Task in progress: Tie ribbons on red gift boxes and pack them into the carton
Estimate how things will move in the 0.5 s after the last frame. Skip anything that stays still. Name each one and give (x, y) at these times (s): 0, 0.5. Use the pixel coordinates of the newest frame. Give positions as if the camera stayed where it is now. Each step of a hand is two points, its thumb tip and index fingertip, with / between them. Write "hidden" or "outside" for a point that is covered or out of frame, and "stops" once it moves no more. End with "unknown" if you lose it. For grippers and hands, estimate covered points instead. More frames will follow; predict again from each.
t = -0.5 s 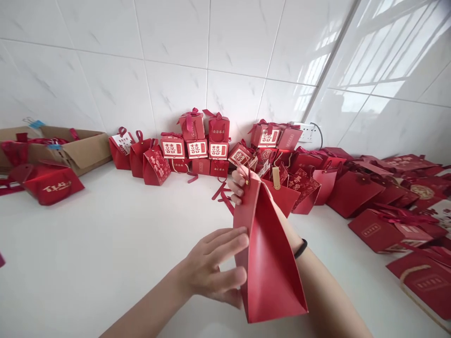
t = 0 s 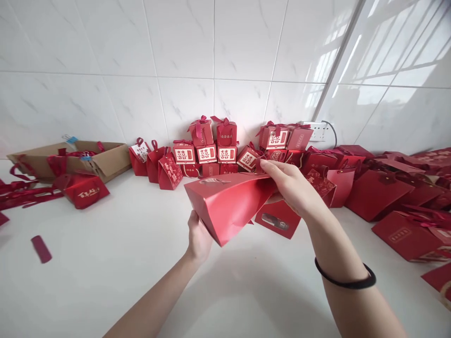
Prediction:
left hand: (197, 205)/(219, 203) (202, 202)/(215, 191)
right hand: (261, 162)/(254, 171) (257, 170)/(251, 165)

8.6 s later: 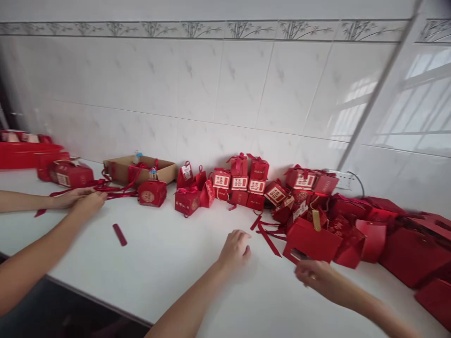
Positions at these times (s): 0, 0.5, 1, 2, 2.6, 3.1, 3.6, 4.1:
small red gift box with ribbon bow and cord handles: (187, 201) (186, 201) (204, 221) (255, 239) (267, 246) (267, 245) (271, 248) (273, 251)
left hand: (244, 246)/(249, 239) (188, 211)/(170, 195) (201, 230)/(195, 207) (248, 223)/(248, 219) (260, 233)/(257, 227) (256, 229)/(249, 222) (266, 245)/(264, 241) (262, 241)/(263, 238)
right hand: (285, 268)/(287, 276) (250, 252)/(249, 261) (256, 249)/(253, 256) (274, 254)/(272, 253) (280, 235)/(278, 240) (281, 237)/(275, 242) (282, 238)/(275, 239) (283, 238)/(279, 239)

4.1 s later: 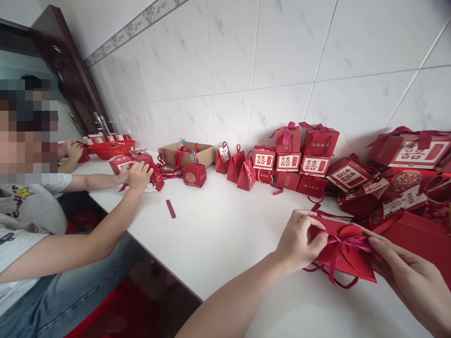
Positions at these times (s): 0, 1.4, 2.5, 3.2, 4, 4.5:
small red gift box with ribbon bow and cord handles: (343, 251) (326, 235) stops
left hand: (326, 235)/(327, 232) (324, 230)/(316, 209) (323, 231)/(317, 211) (328, 233)/(314, 212) (329, 236)/(314, 214) (330, 237)/(310, 204)
right hand: (365, 237)/(355, 237) (348, 235)/(346, 239) (340, 262)/(350, 278) (337, 270)/(364, 286) (363, 253)/(369, 256) (350, 244)/(353, 255)

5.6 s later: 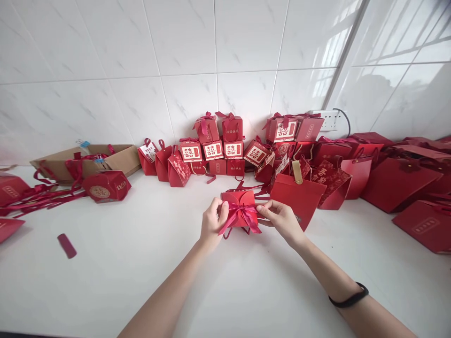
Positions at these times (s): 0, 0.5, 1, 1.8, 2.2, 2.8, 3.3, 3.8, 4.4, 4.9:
left hand: (225, 203)/(221, 214) (222, 203)/(219, 214) (235, 206)/(224, 207) (226, 195)/(227, 192) (242, 214)/(229, 194) (243, 210)/(227, 201) (247, 214)/(228, 203) (245, 212)/(227, 202) (248, 215)/(232, 198) (248, 217)/(233, 202)
right hand: (257, 205)/(263, 214) (256, 202)/(263, 213) (252, 206)/(256, 211) (266, 194)/(265, 205) (266, 195)/(265, 202) (243, 230)/(249, 250) (244, 243)/(249, 265) (263, 256)/(270, 271) (264, 233)/(275, 245) (267, 222)/(276, 235)

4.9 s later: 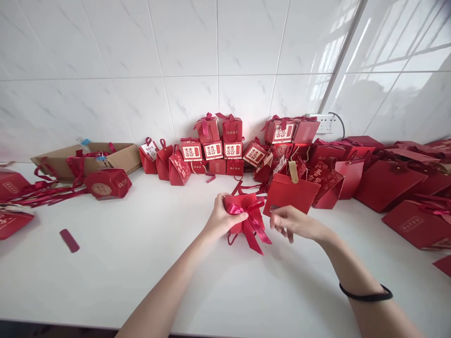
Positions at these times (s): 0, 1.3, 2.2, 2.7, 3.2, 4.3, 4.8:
left hand: (247, 214)/(232, 199) (225, 202)/(223, 213) unknown
right hand: (265, 218)/(273, 231) (257, 214)/(267, 218) (262, 200)/(266, 211) (259, 206)/(263, 220) (232, 226)/(234, 244) (254, 209)/(261, 217) (253, 222)/(260, 233)

